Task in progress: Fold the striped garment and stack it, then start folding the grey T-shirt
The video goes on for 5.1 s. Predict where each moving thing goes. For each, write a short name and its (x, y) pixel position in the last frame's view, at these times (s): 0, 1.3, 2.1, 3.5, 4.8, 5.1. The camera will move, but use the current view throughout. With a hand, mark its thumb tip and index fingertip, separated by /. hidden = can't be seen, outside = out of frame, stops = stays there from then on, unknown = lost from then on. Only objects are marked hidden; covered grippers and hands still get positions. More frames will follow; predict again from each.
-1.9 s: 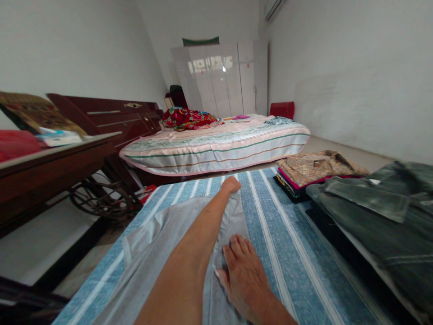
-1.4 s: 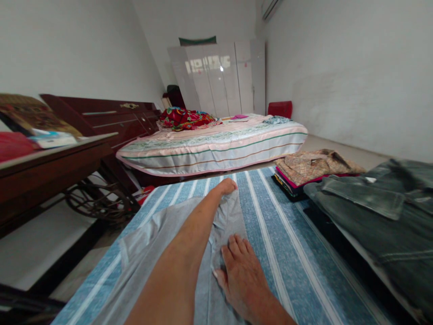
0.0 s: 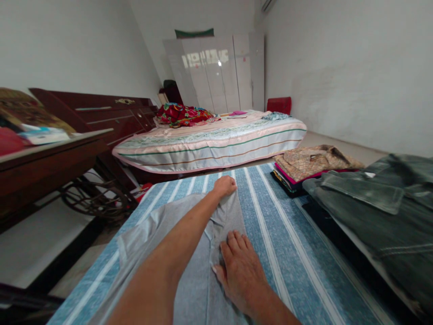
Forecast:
grey T-shirt: (195, 271) (198, 272) (199, 274) (185, 278) (193, 302) (196, 287)
left hand: (235, 187)/(234, 188) (233, 188)/(236, 189) (237, 189)/(233, 188) (216, 195)/(212, 196) (203, 219)/(201, 219) (199, 217)/(203, 207)
right hand: (215, 265)/(221, 245) (216, 264)/(221, 244) (215, 265)/(222, 244) (217, 266)/(221, 246) (216, 256)/(221, 238) (225, 213)/(225, 203)

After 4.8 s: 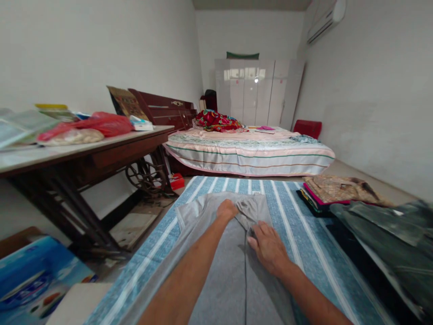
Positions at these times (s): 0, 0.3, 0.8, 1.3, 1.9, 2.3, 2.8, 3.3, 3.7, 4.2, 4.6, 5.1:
grey T-shirt: (227, 266) (226, 258) (225, 255) (223, 257) (224, 260) (225, 263) (225, 269) (226, 275) (227, 274) (226, 278) (221, 274) (223, 275)
left hand: (236, 210)/(234, 210) (235, 207)/(237, 200) (234, 205)/(237, 203) (226, 214)/(225, 204) (237, 227)/(243, 225) (243, 231)/(246, 228) (249, 230)/(245, 233) (253, 239)/(250, 239) (252, 236)/(250, 235) (249, 239)/(252, 242) (254, 244)/(253, 246) (246, 227)/(237, 216)
right hand: (251, 236)/(253, 227) (257, 209)/(256, 202) (250, 208)/(255, 202) stops

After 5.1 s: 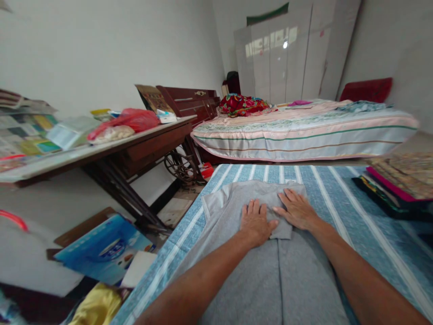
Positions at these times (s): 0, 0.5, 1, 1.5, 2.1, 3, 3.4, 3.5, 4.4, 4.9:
grey T-shirt: (252, 269) (251, 273) (246, 306) outside outside outside outside outside outside outside
left hand: (277, 220)/(265, 205) (264, 221)/(256, 209) (172, 310)/(179, 282) outside outside outside outside outside outside outside
right hand: (274, 208)/(279, 195) (276, 211)/(280, 198) (265, 229)/(268, 212) (255, 271)/(256, 249) unknown

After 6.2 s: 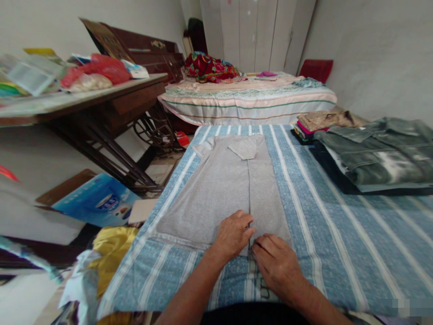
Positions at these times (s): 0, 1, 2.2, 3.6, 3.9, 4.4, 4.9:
left hand: (253, 230)/(253, 226) (255, 240)/(257, 225) (254, 242)/(257, 226) (254, 241)/(257, 226) (254, 241)/(257, 226) (253, 242)/(257, 226) (239, 225)/(243, 214)
right hand: (259, 254)/(251, 251) (278, 281)/(271, 245) (276, 257)/(263, 240) (276, 259)/(263, 241) (274, 257)/(263, 241) (266, 266)/(264, 243) (254, 252)/(251, 247)

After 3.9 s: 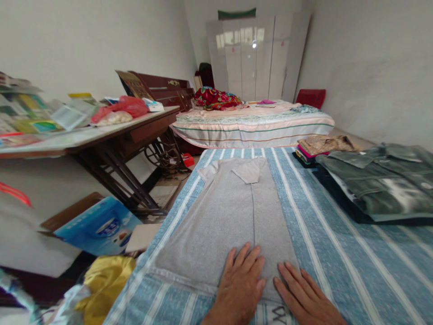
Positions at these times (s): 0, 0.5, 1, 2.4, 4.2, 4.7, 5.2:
grey T-shirt: (230, 221) (230, 221) (232, 214) (228, 213) stops
left hand: (264, 281)/(266, 261) (263, 281)/(266, 261) (246, 260)/(250, 246) (253, 174)/(252, 178) (253, 184)/(251, 184) (268, 190)/(260, 182) (283, 190)/(277, 183)
right hand: (288, 304)/(273, 281) (279, 317)/(275, 284) (265, 296)/(260, 289) (265, 277)/(264, 293) (275, 265)/(265, 262) (266, 316)/(258, 259) (266, 317)/(258, 257)

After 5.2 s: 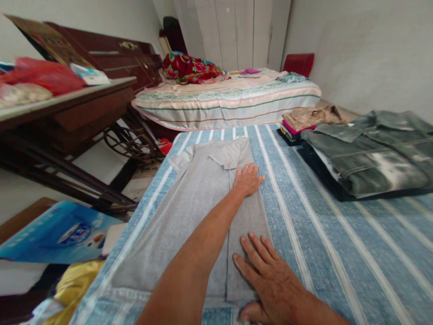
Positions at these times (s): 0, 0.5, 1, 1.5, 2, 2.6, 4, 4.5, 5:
grey T-shirt: (204, 206) (204, 206) (204, 206) (204, 206) (204, 206) (211, 187) stops
left hand: (264, 176)/(259, 167) (278, 198)/(267, 182) (289, 225)/(275, 199) (283, 252)/(276, 225) (273, 260)/(280, 237) (225, 146)/(227, 146) (241, 142)/(244, 144) (241, 144)/(240, 141) (241, 144)/(239, 142)
right hand: (244, 322)/(236, 258) outside/(231, 269) outside/(228, 298) outside/(261, 300) (253, 233)/(248, 220) (232, 160)/(236, 153) (231, 159)/(239, 151) unknown

